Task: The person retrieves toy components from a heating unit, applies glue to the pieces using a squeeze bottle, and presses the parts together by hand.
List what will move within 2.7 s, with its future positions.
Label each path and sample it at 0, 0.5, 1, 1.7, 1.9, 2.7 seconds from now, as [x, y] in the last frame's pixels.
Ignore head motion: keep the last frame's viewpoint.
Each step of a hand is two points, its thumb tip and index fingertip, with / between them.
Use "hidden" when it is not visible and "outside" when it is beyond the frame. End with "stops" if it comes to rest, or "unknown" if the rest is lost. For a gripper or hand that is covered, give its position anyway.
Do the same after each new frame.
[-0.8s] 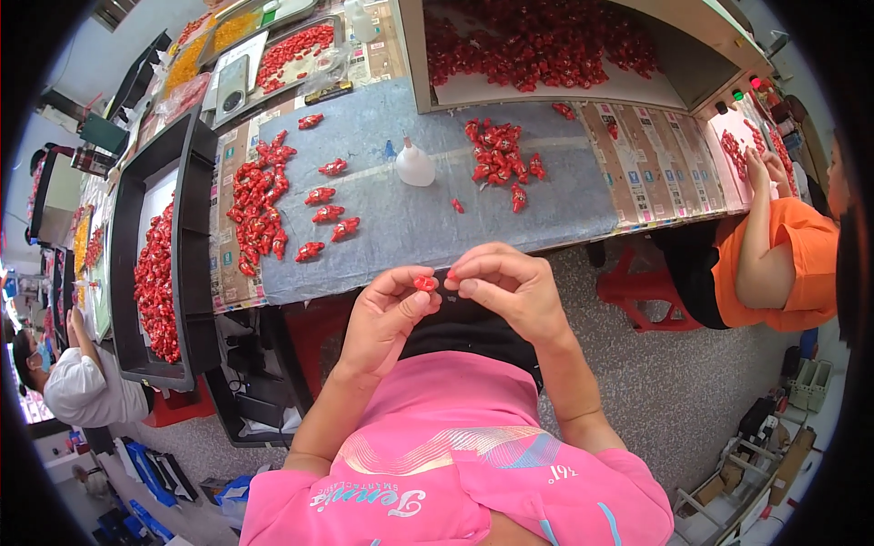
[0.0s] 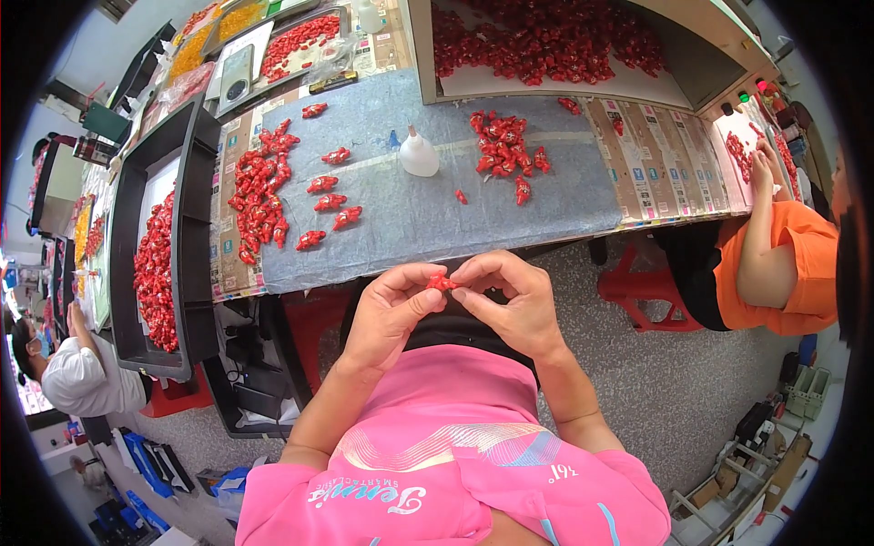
red plastic toy body: [437, 283] [443, 284] [446, 288] [450, 292] [453, 295] [455, 301]
small red plastic toy part: [451, 284] [455, 289] [459, 295] [462, 294] stops
left hand: [434, 294]/[438, 270] [441, 299]/[443, 276] [445, 299]/[448, 277] [446, 304]/[451, 280] [448, 305]/[450, 287] [448, 312]/[443, 304]
right hand: [464, 293]/[464, 275] [470, 295]/[469, 279] [472, 301]/[472, 286] [474, 301]/[479, 285] [475, 302]/[481, 287] [475, 304]/[478, 292]

